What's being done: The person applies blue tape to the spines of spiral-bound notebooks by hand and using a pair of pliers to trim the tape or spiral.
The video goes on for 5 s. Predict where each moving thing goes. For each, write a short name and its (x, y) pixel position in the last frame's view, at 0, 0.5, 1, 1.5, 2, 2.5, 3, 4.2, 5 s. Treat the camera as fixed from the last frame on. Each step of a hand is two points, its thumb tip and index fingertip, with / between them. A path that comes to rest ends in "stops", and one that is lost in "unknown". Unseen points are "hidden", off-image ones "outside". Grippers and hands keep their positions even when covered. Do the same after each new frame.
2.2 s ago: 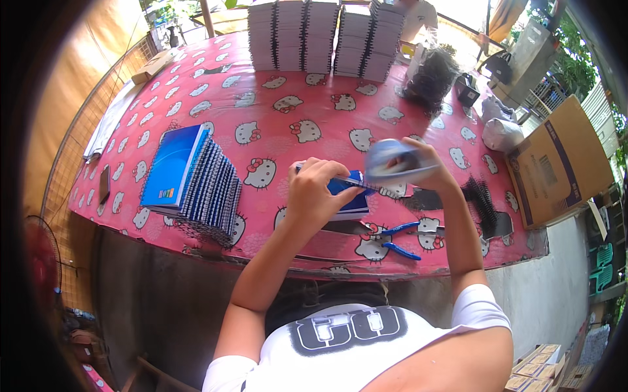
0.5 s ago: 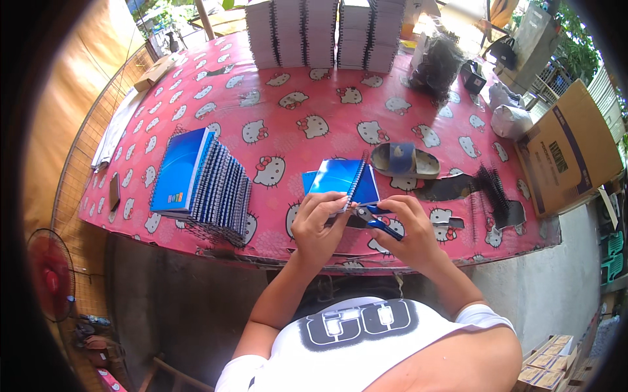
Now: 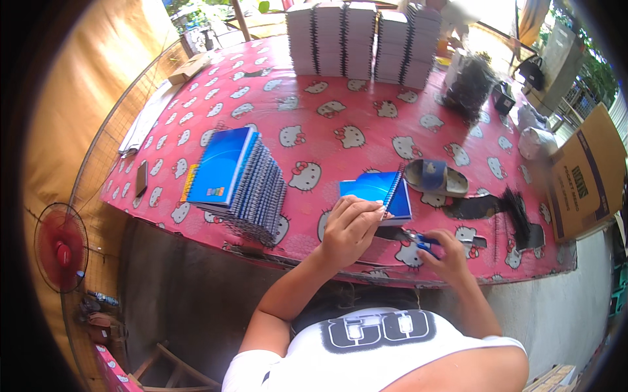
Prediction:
blue-handled pliers: (420, 242) hidden hidden hidden (442, 245) stops
blue notebook: (374, 192) (237, 144) (221, 165) stops
blue notebook: (399, 204) (399, 204) (399, 204) (399, 204) (371, 196) (378, 198) (381, 195) (384, 192) (378, 194)
black spiral coil: hidden hidden hidden hidden hidden hidden hidden (441, 194) (427, 198)
left hand: (383, 218)/(381, 211) (183, 221)/(164, 195) (177, 193)/(182, 183) (269, 224)/(263, 194) (307, 190)/(308, 172) (351, 190)/(343, 158) (379, 197)/(374, 174) (398, 196)/(395, 189) (396, 197)/(391, 188)
right hand: (421, 254)/(426, 236) (276, 131)/(276, 105) (257, 136)/(262, 113) (361, 220)/(347, 212) (360, 208)/(347, 202) (407, 196)/(414, 172) (383, 210)/(396, 192) (430, 200)/(425, 190) (411, 197)/(417, 191)

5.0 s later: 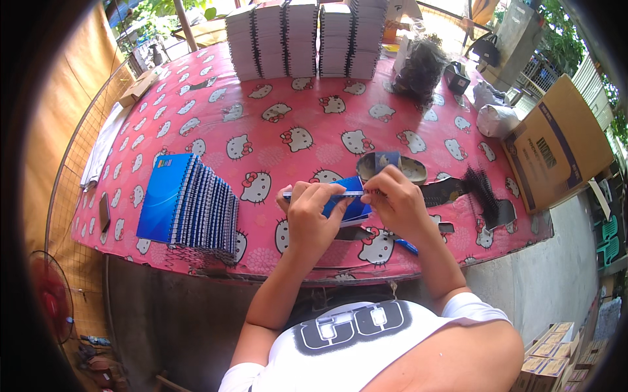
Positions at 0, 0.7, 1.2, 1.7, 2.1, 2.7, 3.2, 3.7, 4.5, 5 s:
blue and grey slide sandal: (391, 167) (391, 167) (386, 170) (364, 150) (358, 149) (393, 175) stops
blue-handled pliers: (402, 243) (402, 243) (402, 243) (402, 243) (402, 243) (402, 235) (368, 251) (398, 241) stops
blue notebook: (329, 198) (334, 203) (343, 199) (337, 204) (340, 202) (333, 199) (337, 201) (162, 196) stops
blue notebook: (351, 186) (351, 186) (351, 186) (351, 186) (351, 186) (351, 186) (351, 186) (351, 186) (338, 197) (336, 194)
black spiral coil: (381, 195) (387, 202) (382, 199) (352, 195) (343, 187) (354, 199) (357, 201) hidden hidden hidden
left hand: (348, 199)/(341, 191) (348, 203)/(341, 194) (359, 203)/(346, 189) (329, 196)/(316, 181) (314, 197)/(306, 178) (349, 224)/(347, 219) (341, 220)/(342, 217) (132, 204)/(130, 206) (339, 195)/(336, 178) (351, 195)/(346, 181)
right hand: (363, 197)/(369, 190) (406, 165)/(408, 153) (404, 177)/(402, 162) (380, 166)/(375, 150) (386, 157)/(384, 144) (396, 247)/(396, 225) (377, 243)/(361, 240) (368, 201)/(375, 182) (353, 204)/(362, 185) (453, 190)/(455, 180)

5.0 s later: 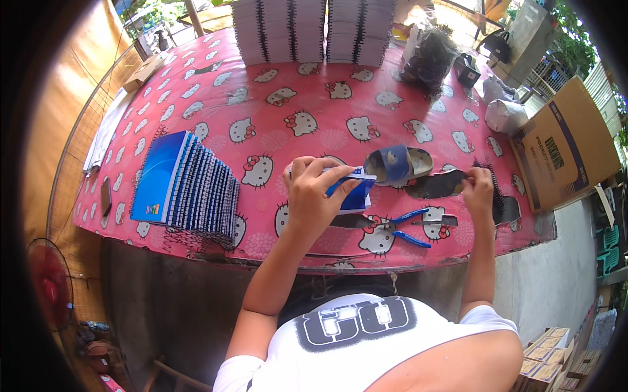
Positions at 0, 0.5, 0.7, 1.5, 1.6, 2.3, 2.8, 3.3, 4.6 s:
blue and grey slide sandal: (398, 164) (398, 164) (398, 164) (398, 164) (398, 164) (398, 164) (409, 136) (398, 137) (398, 151)
black spiral coil: (475, 178) (402, 180) (399, 177) (387, 178) (386, 179) (381, 181) (376, 180) (371, 176) (356, 190)
left hand: (355, 181)/(350, 167) (355, 181)/(348, 170) (362, 183)/(347, 171) (354, 184)/(346, 173) (354, 184)/(346, 173) (355, 187)/(346, 177) (359, 181)/(349, 169) (351, 177)/(338, 163) (354, 211)/(345, 204)
right hand: (460, 183)/(462, 173) (388, 182)/(385, 160) (387, 180)/(383, 168) (372, 184)/(375, 168) (369, 185)/(376, 170) (365, 179)/(372, 177) (423, 154)/(424, 136) (395, 157)/(389, 135) (395, 236)/(402, 213)

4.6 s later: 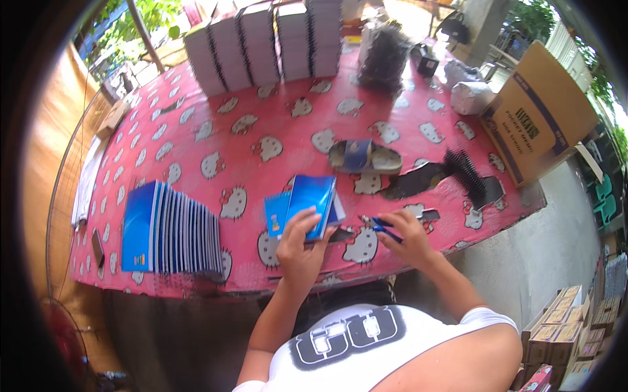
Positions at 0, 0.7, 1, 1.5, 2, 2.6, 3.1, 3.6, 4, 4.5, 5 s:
blue-handled pliers: (383, 227) (347, 242) (404, 218) stops
blue notebook: (308, 205) (308, 204) (290, 190) (144, 223) stops
blue notebook: (279, 213) (279, 213) (279, 213) (279, 213) (279, 213) (279, 213) (309, 201) (299, 210) (304, 210) (294, 213) (295, 210)
black spiral coil: (329, 206) (329, 200) (314, 180) hidden hidden hidden hidden hidden hidden hidden hidden
left hand: (331, 226)/(320, 221) (321, 222)/(318, 222) (313, 213)/(309, 208) (112, 259)/(115, 239) (129, 368)/(117, 339) (235, 252)/(238, 248) (345, 312)/(349, 285) (264, 212)/(256, 199) (285, 216)/(277, 198) (292, 219)/(280, 205) (313, 209)/(308, 201)
right hand: (378, 242)/(380, 218) (362, 244)/(357, 235) (370, 222)/(366, 192) (149, 189)/(151, 164) (252, 239)/(240, 218) (290, 236)/(278, 231) (287, 237)/(279, 231) (291, 249)/(275, 236) (325, 213)/(326, 190) (314, 216)/(319, 203) (358, 198)/(359, 178)

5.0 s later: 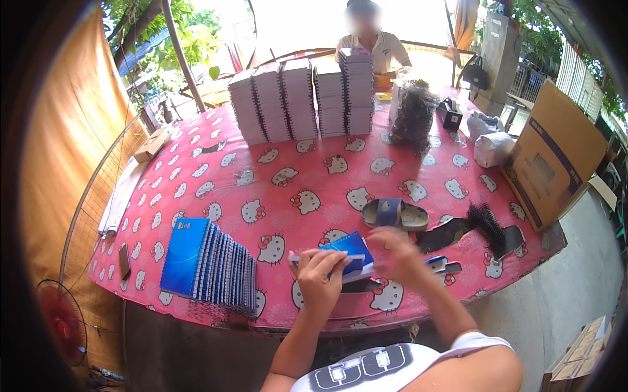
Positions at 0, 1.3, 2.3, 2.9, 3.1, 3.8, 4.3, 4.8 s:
blue and grey slide sandal: (394, 215) (394, 215) (394, 215) (394, 215) (394, 215) (414, 224) (367, 220) (352, 210)
black spiral coil: hidden (391, 245) (377, 252) (372, 254) (372, 256) (383, 254) (374, 255) (352, 258)
left hand: (347, 261)/(343, 253) (355, 260)/(345, 255) (350, 260)/(347, 251) (351, 261)/(347, 252) (351, 263)/(347, 254) (357, 259)/(345, 249) (343, 256)/(330, 246) (305, 253)/(301, 239)
right hand: (387, 252)/(389, 234) (369, 245)/(371, 237) (360, 256)/(365, 246) (359, 256)/(364, 252) (362, 256)/(363, 254) (399, 230)/(392, 212) (383, 228)/(375, 212) (361, 231)/(350, 215)

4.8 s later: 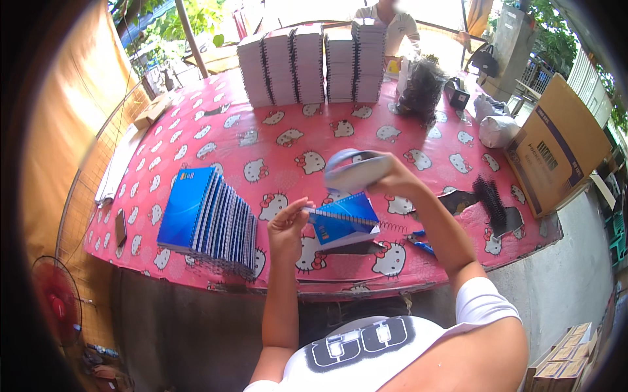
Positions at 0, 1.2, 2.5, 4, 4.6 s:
blue and grey slide sandal: (357, 171) (394, 180) stops
blue notebook: (339, 226) (360, 250) (336, 257) (190, 211) (189, 200)
black spiral coil: (355, 220) hidden (339, 252) hidden hidden
left hand: (307, 212)/(304, 197) (399, 227)/(399, 232) (328, 264)/(322, 246) (155, 228)/(159, 218) (147, 214)/(156, 207)

